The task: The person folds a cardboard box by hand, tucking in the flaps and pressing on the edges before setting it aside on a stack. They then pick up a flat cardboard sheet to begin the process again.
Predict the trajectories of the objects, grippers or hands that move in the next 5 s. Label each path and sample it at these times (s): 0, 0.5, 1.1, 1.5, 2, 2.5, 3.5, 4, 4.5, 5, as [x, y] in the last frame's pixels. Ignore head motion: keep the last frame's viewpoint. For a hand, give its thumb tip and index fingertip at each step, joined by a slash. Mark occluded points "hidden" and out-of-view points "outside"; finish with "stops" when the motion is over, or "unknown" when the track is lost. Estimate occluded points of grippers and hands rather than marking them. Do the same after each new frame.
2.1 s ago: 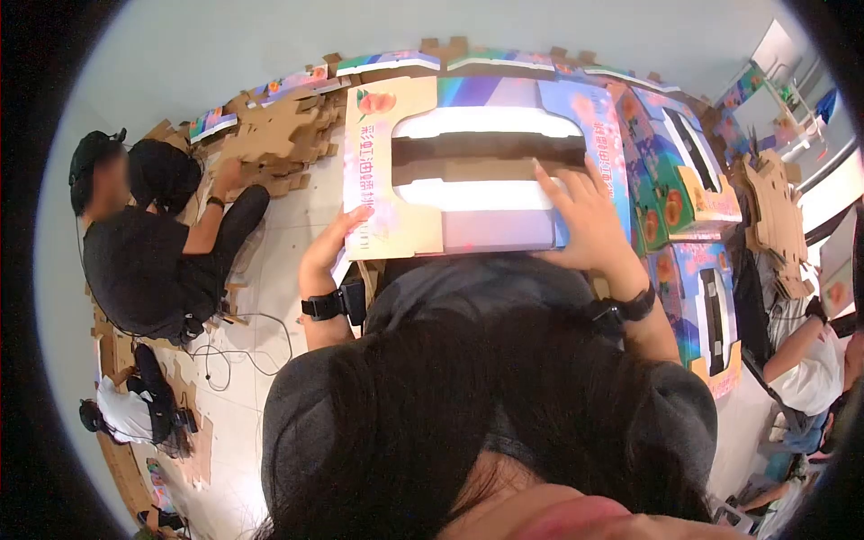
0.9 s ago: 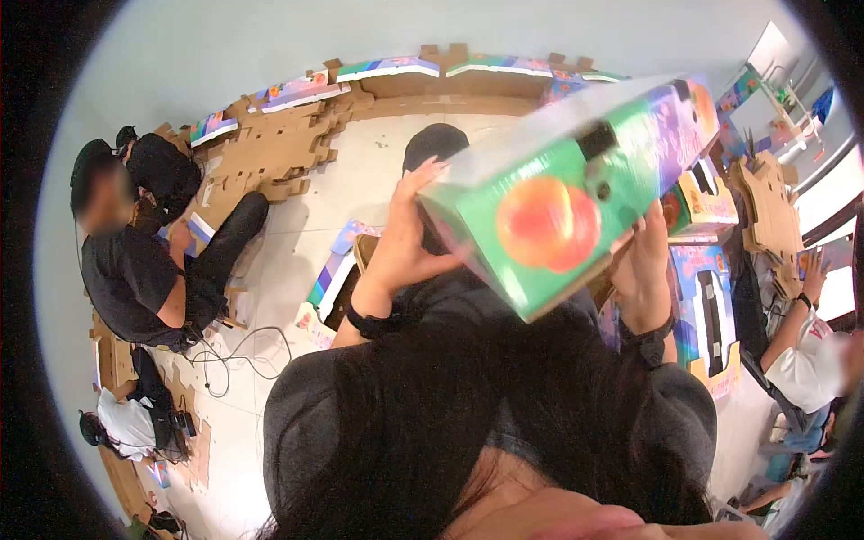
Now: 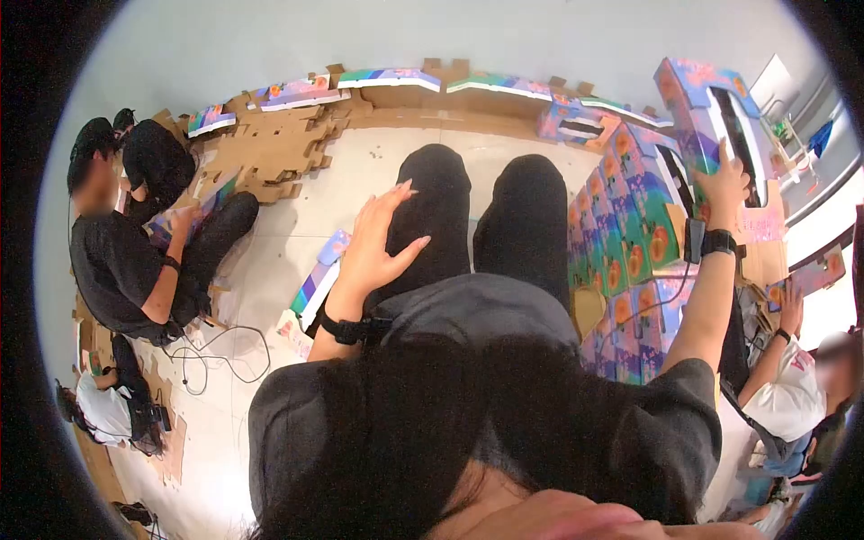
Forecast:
colorful peach-print cardboard box: [718, 142] [688, 175] [686, 179] [699, 184] stops
colorful peach-print cardboard box: [315, 290] [315, 290] [315, 290] [315, 290] [328, 299] [323, 288] [417, 123] [487, 170] [488, 184] [490, 206]
left hand: [421, 241]/[407, 182] [409, 227]/[399, 178] [370, 216]/[338, 177] [305, 290]/[294, 288] [354, 323]/[336, 309] [348, 309]/[326, 299] [407, 224]/[366, 183] [483, 266]/[487, 178] [497, 295]/[511, 219] [494, 306]/[507, 256]
right hand: [696, 170]/[722, 137] [674, 189]/[696, 158] [674, 164]/[703, 152] [610, 159]/[616, 146] [583, 166]/[533, 169] [580, 177]/[534, 186] [598, 214]/[607, 221] [519, 213]/[539, 161] [618, 156]/[630, 116] [568, 83]/[569, 75]

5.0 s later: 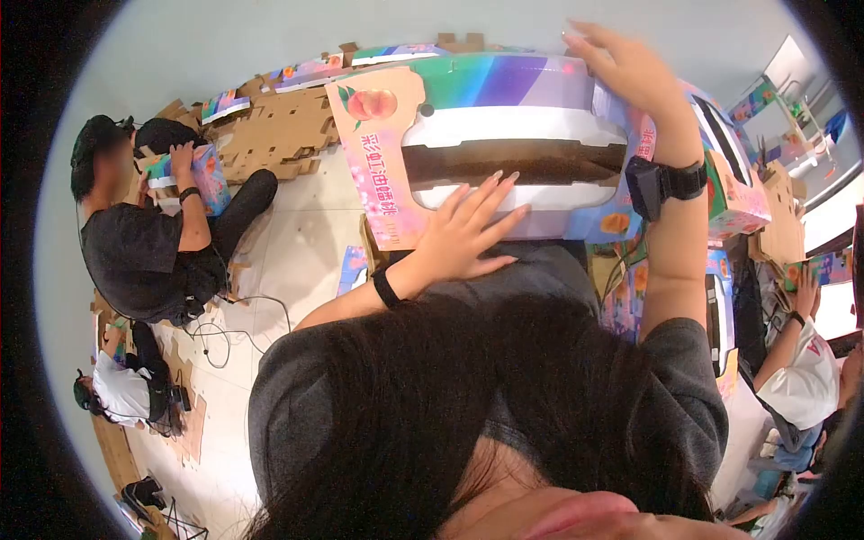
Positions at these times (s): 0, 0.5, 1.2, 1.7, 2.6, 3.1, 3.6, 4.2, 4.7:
colorful peach-print cardboard box: [506, 155] [506, 163] [506, 145] [502, 125] [499, 163] [490, 108] [713, 180] [739, 331] [727, 318]
left hand: [512, 259]/[524, 207] [508, 254]/[523, 216] [494, 239]/[527, 179] [519, 218]/[519, 149] [360, 178]/[352, 144] [409, 199]/[395, 157] [481, 210]/[486, 138] [445, 196]/[432, 137] [419, 194]/[390, 143]
right hand: [574, 37]/[576, 34] [581, 58]/[587, 67] [574, 48]/[592, 66] [530, 151]/[515, 132] [538, 196]/[550, 193] [625, 119]/[573, 84] [754, 226]/[779, 220] [726, 361]/[759, 304] [706, 325]/[739, 285]

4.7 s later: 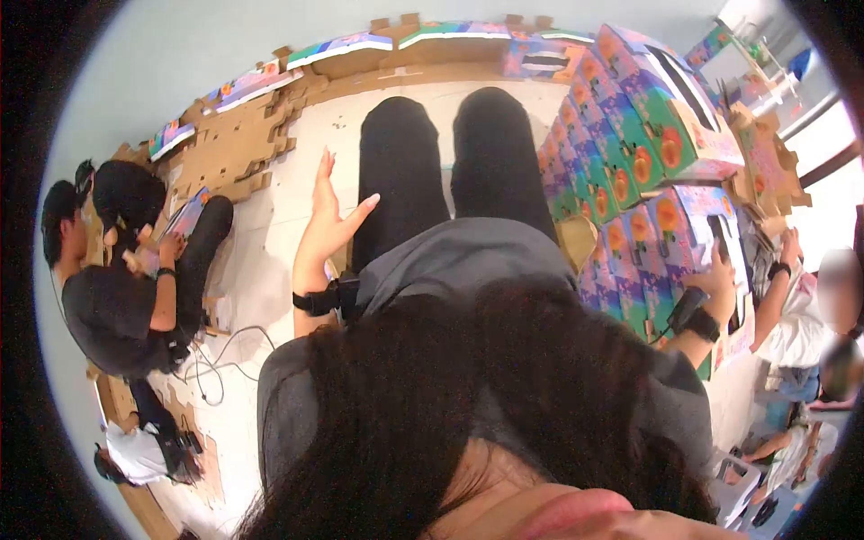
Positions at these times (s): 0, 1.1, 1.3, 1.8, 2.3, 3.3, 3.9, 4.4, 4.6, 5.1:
colorful peach-print cardboard box: hidden [339, 307] [339, 305] [339, 308] [312, 278] [416, 61] [427, 85] [412, 109] [397, 115] [394, 113]
left hand: [368, 197]/[327, 150] [368, 330]/[361, 325] [371, 328]/[363, 324] [372, 328]/[364, 329] [310, 294]/[318, 304] [418, 80]/[391, 83] [435, 109]/[407, 114] [432, 159]/[425, 150] [438, 194]/[431, 176] [367, 47]/[340, 2]
right hand: [690, 278]/[719, 234] [445, 261]/[464, 254] [447, 261]/[467, 255] [444, 261]/[466, 253] [444, 261]/[468, 252] [502, 151]/[542, 160] [464, 133]/[479, 103] [549, 24]/outside [525, 39]/[539, 2] [529, 47]/[539, 18]

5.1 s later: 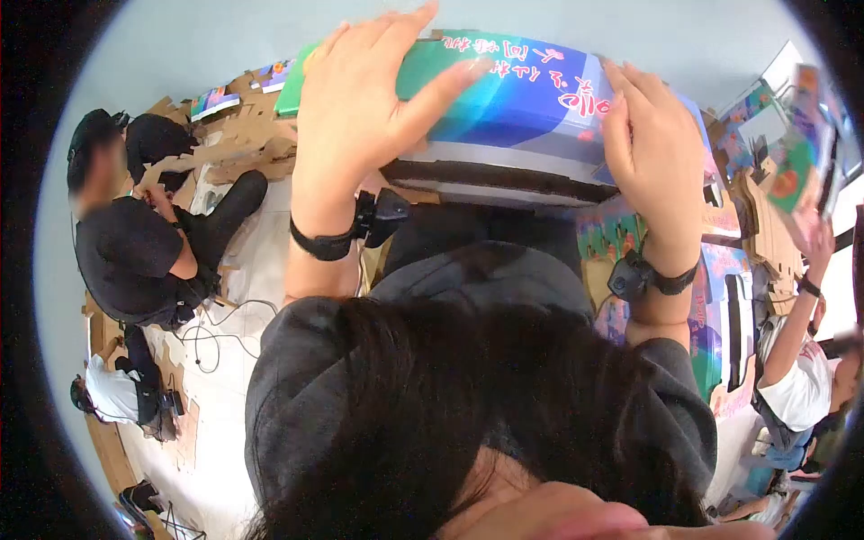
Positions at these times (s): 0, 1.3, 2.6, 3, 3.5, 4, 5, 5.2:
colorful peach-print cardboard box: [493, 135] [483, 115] [521, 149] [552, 131] [557, 62] [519, 139] stops
left hand: [463, 63]/[440, 11] [511, 178]/[531, 153] [383, 172]/[344, 112] [407, 170]/[379, 130] [366, 161]/[322, 136] [497, 223]/[500, 176] [545, 214]/[533, 155] [543, 215]/[532, 158]
right hand: [603, 96]/[614, 69] [525, 159]/[527, 140] [591, 234]/[573, 156] [544, 213]/[560, 163] [572, 123]/[623, 32] [537, 216]/[526, 160] [577, 227]/[583, 155] [565, 231]/[584, 154]

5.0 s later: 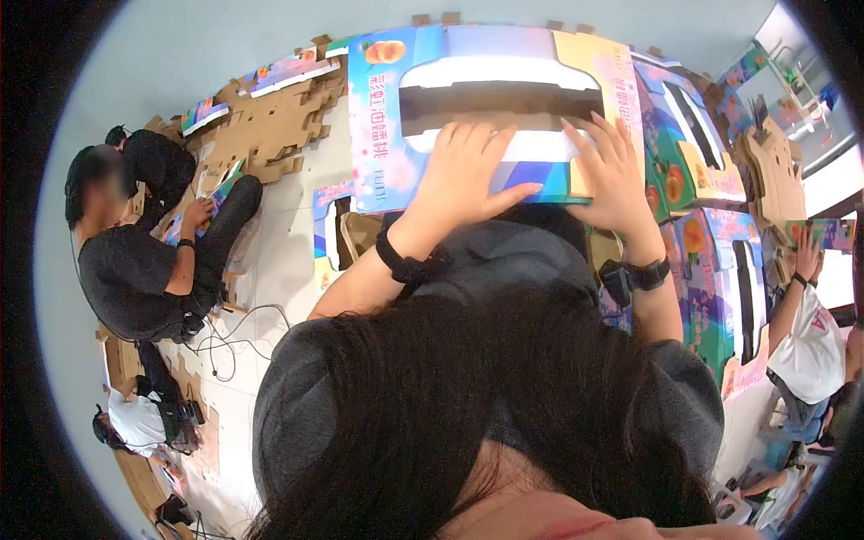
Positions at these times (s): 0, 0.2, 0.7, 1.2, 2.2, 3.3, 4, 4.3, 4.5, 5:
colorful peach-print cardboard box: [497, 115] [496, 114] [493, 116] [494, 117] [487, 149] [503, 147] [506, 141] [498, 139] [494, 143] [489, 152]
left hand: [531, 188]/[512, 129] [528, 190]/[511, 132] [497, 170]/[511, 136] [504, 175]/[515, 137] [510, 214]/[480, 198] [497, 218]/[531, 205] [407, 112]/[443, 76] [388, 123]/[422, 82] [389, 154]/[421, 102] [392, 169]/[423, 108]
right hand: [569, 199]/[566, 124] [554, 205]/[565, 122] [547, 160]/[561, 118] [542, 166]/[556, 132] [634, 67]/[638, 43] [663, 136]/[662, 116] [641, 130]/[646, 110] [625, 127]/[632, 105] [643, 153]/[645, 127] [635, 164]/[642, 134]

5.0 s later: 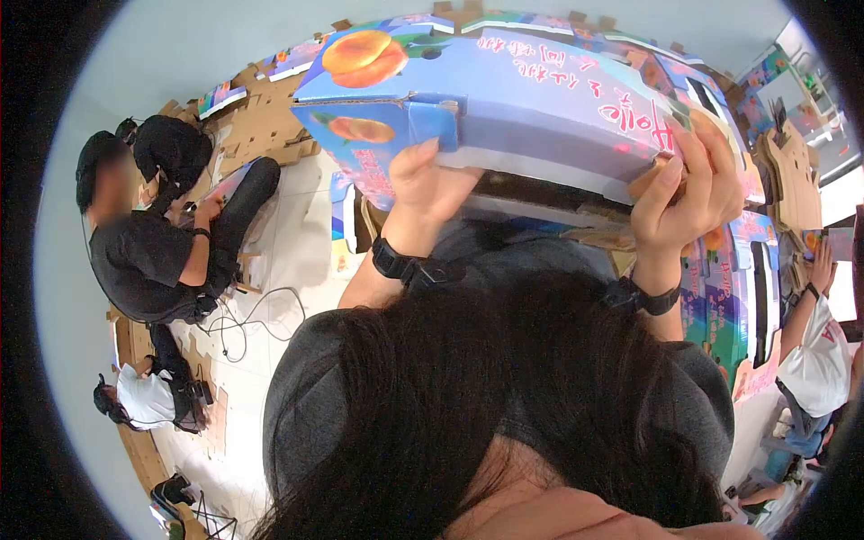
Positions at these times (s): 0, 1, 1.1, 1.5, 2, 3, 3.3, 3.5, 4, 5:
colorful peach-print cardboard box: [520, 132] [523, 132] [522, 130] [542, 126] [555, 124] [535, 89] [558, 95] [567, 99] [572, 93] [587, 102]
left hand: [420, 145]/[452, 88] [421, 149]/[456, 92] [423, 148]/[456, 88] [473, 134]/[559, 174] [507, 191]/[526, 220] [483, 171]/[403, 89] [492, 190]/[425, 94] [489, 190]/[446, 111] [487, 194]/[452, 115] [490, 222]/[463, 131]
right hand: [665, 153]/[672, 124] [673, 154]/[680, 127] [672, 151]/[679, 127] [689, 105]/[690, 98] [658, 123]/[705, 98] [614, 148]/[645, 120] [639, 170]/[631, 131] [635, 177]/[625, 141] [631, 186]/[624, 146] [631, 200]/[622, 161]

